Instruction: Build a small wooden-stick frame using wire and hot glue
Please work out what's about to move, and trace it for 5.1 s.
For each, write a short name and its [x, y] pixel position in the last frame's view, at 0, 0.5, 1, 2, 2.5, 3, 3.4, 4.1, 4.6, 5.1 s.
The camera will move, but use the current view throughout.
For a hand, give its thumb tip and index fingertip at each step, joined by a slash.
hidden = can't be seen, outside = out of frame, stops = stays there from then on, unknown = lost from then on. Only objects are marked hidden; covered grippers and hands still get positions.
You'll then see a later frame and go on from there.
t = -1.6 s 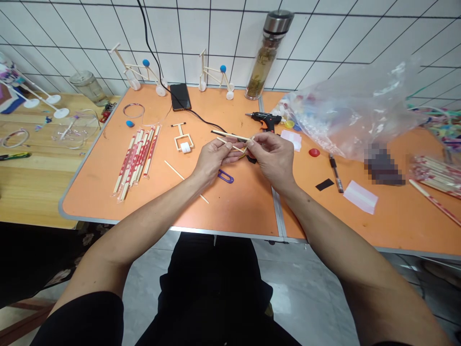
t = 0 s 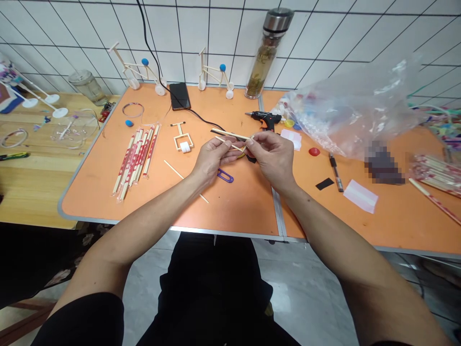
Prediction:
U-shaped wooden stick frame: [230, 138] [226, 138] [211, 130] [211, 125] [210, 125] [217, 126] [223, 129] [224, 132] [223, 133] [221, 135]
red-handled long-nose pliers: hidden hidden [253, 145] [254, 148] [258, 146] [259, 137] [254, 139] [243, 141] [243, 143] [242, 148]
short wooden stick: hidden [239, 153] [238, 162] [244, 175] stops
small black rectangular strip: hidden hidden hidden hidden hidden [242, 155] [221, 165] stops
left hand: [234, 138]/[234, 142] [229, 128]/[232, 127] [217, 119]/[218, 120] [217, 127]/[220, 128] [217, 118]/[221, 125] [231, 118]/[228, 128] [238, 121]/[234, 134] [235, 128]/[231, 138] [235, 130]/[231, 139] [239, 125]/[231, 135]
right hand: [245, 140]/[248, 145] [237, 141]/[241, 148] [241, 166]/[237, 169] [255, 153]/[256, 150] [260, 148]/[252, 142] [251, 141]/[248, 142] [246, 146]/[247, 146] [245, 153]/[233, 143] [243, 154]/[232, 143] [242, 147]/[232, 158]

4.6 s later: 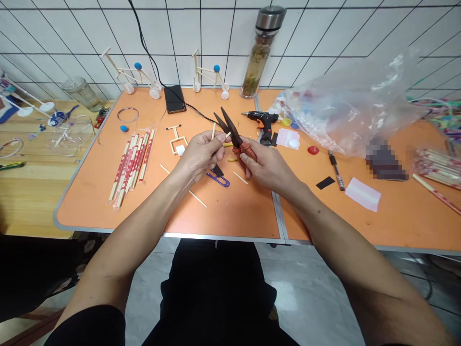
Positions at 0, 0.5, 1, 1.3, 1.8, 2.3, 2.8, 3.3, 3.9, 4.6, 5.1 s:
U-shaped wooden stick frame: [219, 136] [217, 137] [211, 126] [216, 129] [216, 132] [213, 130] [211, 127] [211, 123] [212, 126] [219, 133] [218, 135]
red-handled long-nose pliers: [239, 145] [238, 150] [241, 141] [237, 139] [236, 141] [238, 137] [239, 141] [236, 152] [250, 138] [239, 143] [239, 145]
left hand: [230, 132]/[227, 141] [234, 127]/[227, 138] [227, 116]/[220, 131] [234, 122]/[226, 136] [226, 130]/[225, 138] [224, 126]/[223, 135] [228, 120]/[220, 132] [228, 115]/[224, 129] [230, 116]/[222, 130] [234, 133]/[228, 140] [230, 136]/[226, 140]
right hand: [240, 156]/[228, 145] [238, 149]/[229, 161] [236, 151]/[236, 159] [233, 153]/[231, 159] [232, 152]/[233, 157] [236, 154]/[230, 150] [240, 150]/[230, 151] [240, 148]/[225, 162] [238, 145]/[240, 161] [233, 155]/[235, 158] [238, 156]/[234, 154]

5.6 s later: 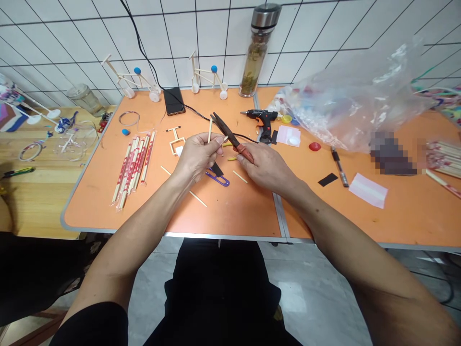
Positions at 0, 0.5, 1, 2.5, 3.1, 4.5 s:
U-shaped wooden stick frame: [216, 136] [215, 134] [211, 132] [204, 136] [207, 136] [215, 139]
red-handled long-nose pliers: [237, 145] [237, 144] [248, 138] [268, 147] stops
short wooden stick: [240, 177] [240, 177] [240, 177] [226, 153] [226, 151] [235, 144]
left hand: [226, 138]/[224, 142] [229, 137]/[223, 141] [222, 132]/[219, 138] [211, 114]/[204, 129] [214, 121]/[209, 130] [229, 131]/[219, 140]
right hand: [237, 156]/[236, 159] [236, 157]/[241, 158] [245, 149]/[254, 151] [230, 154]/[220, 153] [217, 151]/[223, 164] [238, 146]/[230, 148]

